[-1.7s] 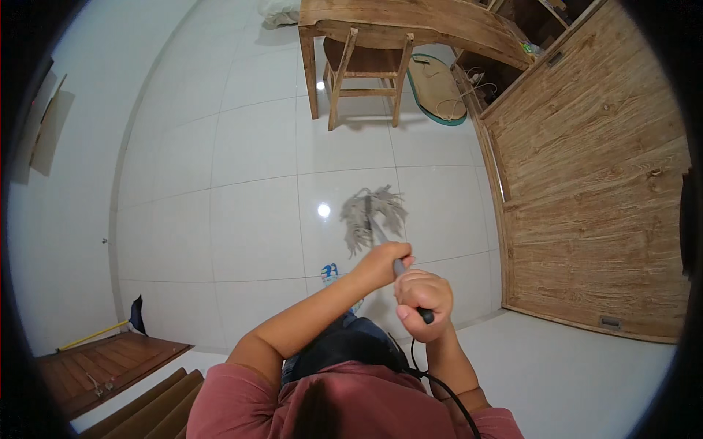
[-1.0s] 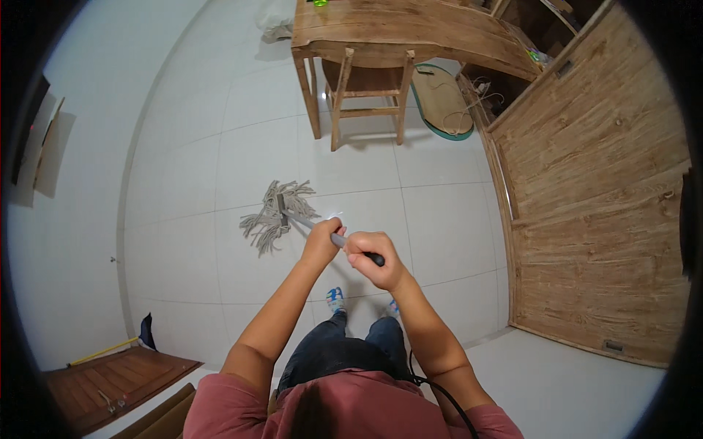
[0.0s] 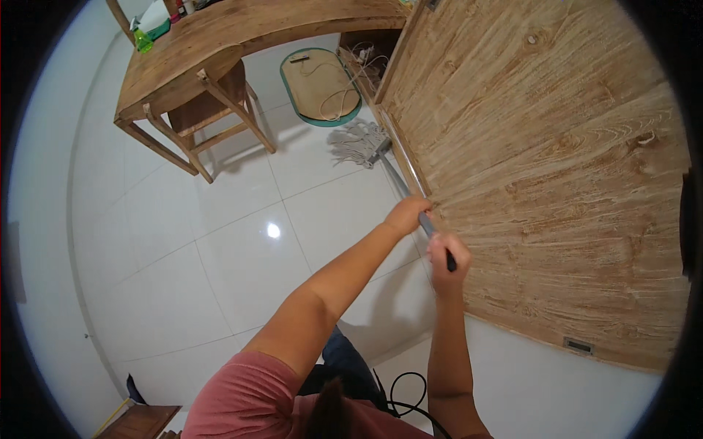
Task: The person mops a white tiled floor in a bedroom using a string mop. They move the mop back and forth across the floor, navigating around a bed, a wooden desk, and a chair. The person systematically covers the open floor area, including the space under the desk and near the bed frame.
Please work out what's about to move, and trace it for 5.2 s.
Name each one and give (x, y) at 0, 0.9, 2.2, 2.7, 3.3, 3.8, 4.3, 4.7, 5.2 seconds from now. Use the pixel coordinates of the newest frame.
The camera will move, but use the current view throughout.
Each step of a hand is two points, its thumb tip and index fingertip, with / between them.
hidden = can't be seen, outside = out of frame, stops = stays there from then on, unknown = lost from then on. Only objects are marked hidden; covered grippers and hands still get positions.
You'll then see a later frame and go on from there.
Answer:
string mop with grey handle: (395, 179) (363, 341) (447, 164) (472, 232) (488, 312) (534, 259) (465, 242) (356, 279) (282, 310)
left hand: (432, 217)/(427, 215) (409, 349)/(404, 344) (452, 199)/(453, 195) (473, 269)/(477, 266) (513, 321)/(507, 316) (549, 269)/(542, 265) (502, 248)/(492, 251) (415, 262)/(403, 269) (355, 292)/(344, 300)
right hand: (437, 243)/(436, 251) (421, 422)/(417, 424) (484, 221)/(489, 227) (515, 292)/(515, 303) (563, 411)/(547, 408) (602, 334)/(593, 338) (554, 284)/(550, 289) (479, 310)/(476, 316) (395, 360)/(400, 361)

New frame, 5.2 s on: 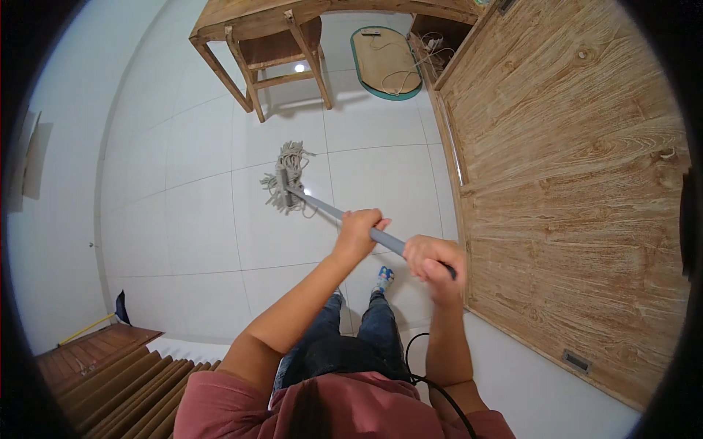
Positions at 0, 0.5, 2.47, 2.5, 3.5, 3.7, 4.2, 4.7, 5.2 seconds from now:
string mop with grey handle: (320, 205) (468, 232) (426, 309) (436, 314) (385, 342) (357, 317) (356, 383) (317, 413) (211, 352)
left hand: (389, 220)/(376, 226) (507, 262)/(497, 261) (445, 337)/(436, 330) (451, 342)/(443, 335) (391, 368)/(385, 361) (366, 337)/(358, 331) (369, 397)/(365, 392) (334, 427)/(332, 422) (252, 376)/(247, 368)
right hand: (425, 264)/(427, 272) (518, 291)/(520, 302) (438, 401)/(435, 406) (446, 402)/(441, 408) (368, 438)/(361, 437) (333, 403)/(331, 406) outside outside (195, 423)/(197, 423)

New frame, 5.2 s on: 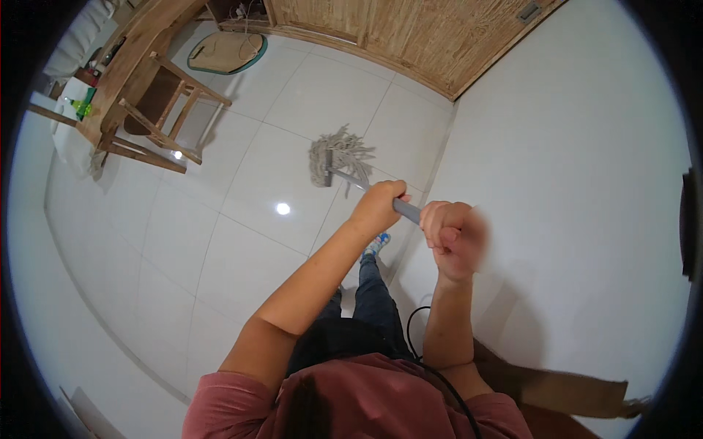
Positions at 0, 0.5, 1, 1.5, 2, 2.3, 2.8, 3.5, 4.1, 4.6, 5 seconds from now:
string mop with grey handle: (354, 181) (360, 233) (395, 299) (313, 312) (236, 305) (272, 276) (424, 211) (292, 231) (187, 362) (185, 378) (217, 303)
left hand: (408, 199)/(396, 199) (415, 249)/(403, 248) (440, 310)/(435, 309) (374, 320)/(359, 318) (305, 311)/(294, 311) (341, 277)/(328, 280) (467, 239)/(456, 236) (371, 224)/(361, 228) (219, 331)/(218, 338) (218, 343)/(218, 348) (293, 291)/(285, 294)
right hand: (443, 229)/(445, 242) (417, 312)/(417, 318) (437, 361)/(430, 374) (314, 391)/(322, 393) (243, 404)/(266, 403) (315, 353)/(329, 359) (485, 271)/(478, 284) (379, 300)/(386, 308) (192, 376)/(207, 377) (196, 386)/(211, 388) (270, 381)/(282, 384)

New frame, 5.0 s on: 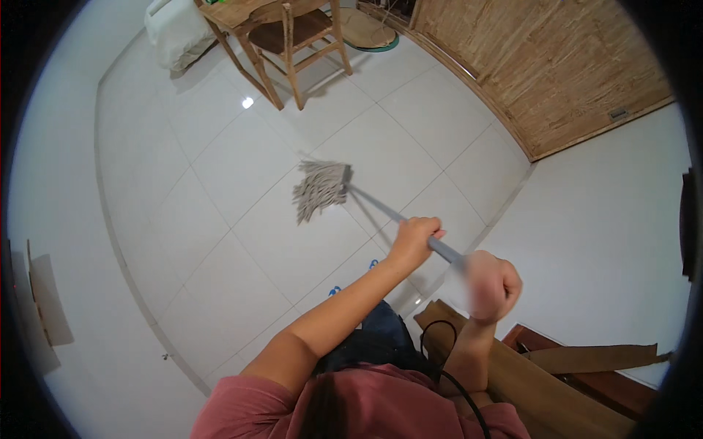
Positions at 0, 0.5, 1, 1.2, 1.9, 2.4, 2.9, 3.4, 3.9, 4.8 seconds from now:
string mop with grey handle: (381, 207) (443, 219) (312, 263) (260, 271) (190, 305) (246, 263) (280, 235) (178, 323) (183, 348) (233, 299)
left hand: (442, 232)/(432, 233) (494, 249)/(485, 250) (387, 278)/(373, 279) (329, 278)/(318, 281) (228, 300)/(225, 305) (318, 253)/(316, 256) (366, 206)/(356, 216) (211, 310)/(210, 314) (209, 329)/(210, 335) (302, 280)/(296, 286)
right hand: (488, 275)/(481, 288) (549, 275)/(538, 293) (398, 345)/(396, 356) (292, 348)/(302, 353) (211, 343)/(217, 342) (299, 316)/(312, 315) (358, 250)/(380, 255) (194, 348)/(201, 346) (191, 357)/(200, 359) (255, 367)/(280, 367)

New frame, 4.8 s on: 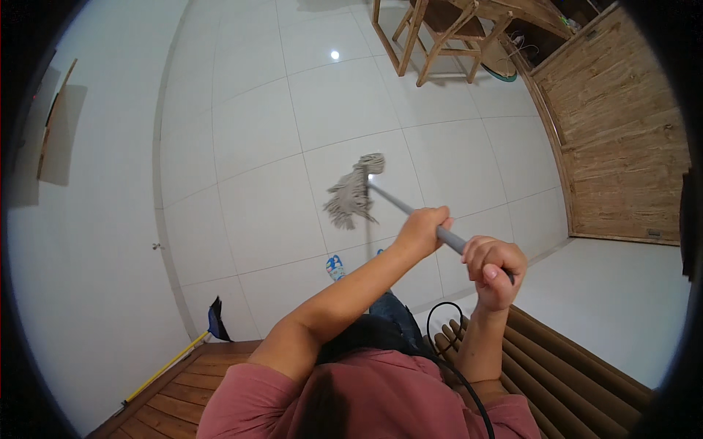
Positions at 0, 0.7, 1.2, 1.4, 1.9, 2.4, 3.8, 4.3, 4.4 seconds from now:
string mop with grey handle: (397, 203) (302, 223) (417, 210) (411, 217) (300, 259) (345, 241) (346, 194) (406, 96) (419, 77)
left hand: (448, 221)/(438, 224) (343, 223)/(335, 228) (470, 220)/(465, 221) (460, 229)/(458, 228) (350, 255)/(344, 259) (385, 232)/(379, 237) (370, 185)/(368, 191) (437, 93)/(436, 94) (449, 79)/(448, 80)
right hand: (485, 267)/(486, 277) (362, 256)/(365, 257) (508, 252)/(506, 265) (492, 269)/(492, 279) (357, 319)/(367, 313) (417, 283)/(427, 280) (423, 218)/(434, 204) (484, 95)/(491, 90) (487, 76)/(493, 74)

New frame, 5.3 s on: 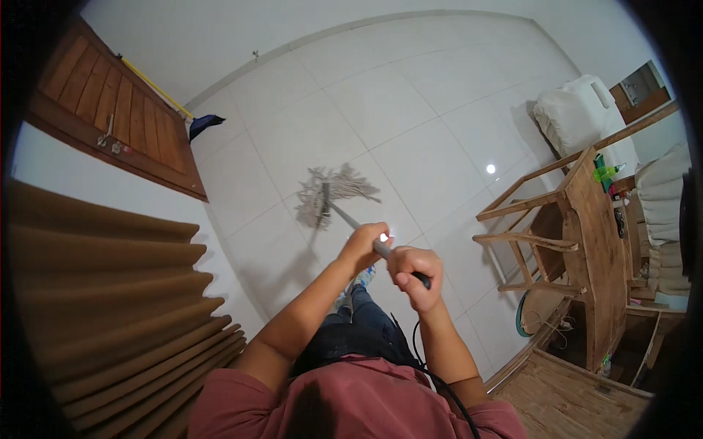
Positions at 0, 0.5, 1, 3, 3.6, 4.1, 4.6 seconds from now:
string mop with grey handle: (346, 217) (326, 258) (485, 305) (479, 378) (481, 395) outside outside
left hand: (394, 240)/(386, 238) (362, 261)/(355, 263) (499, 311)/(493, 314) (491, 371)/(484, 373) (496, 376)/(489, 380) (402, 412)/(397, 415) (434, 415)/(428, 418)
right hand: (397, 275)/(408, 281) (372, 311)/(379, 312) (515, 363)/(516, 364) (499, 428)/(504, 427) (510, 438)/(515, 433) outside outside

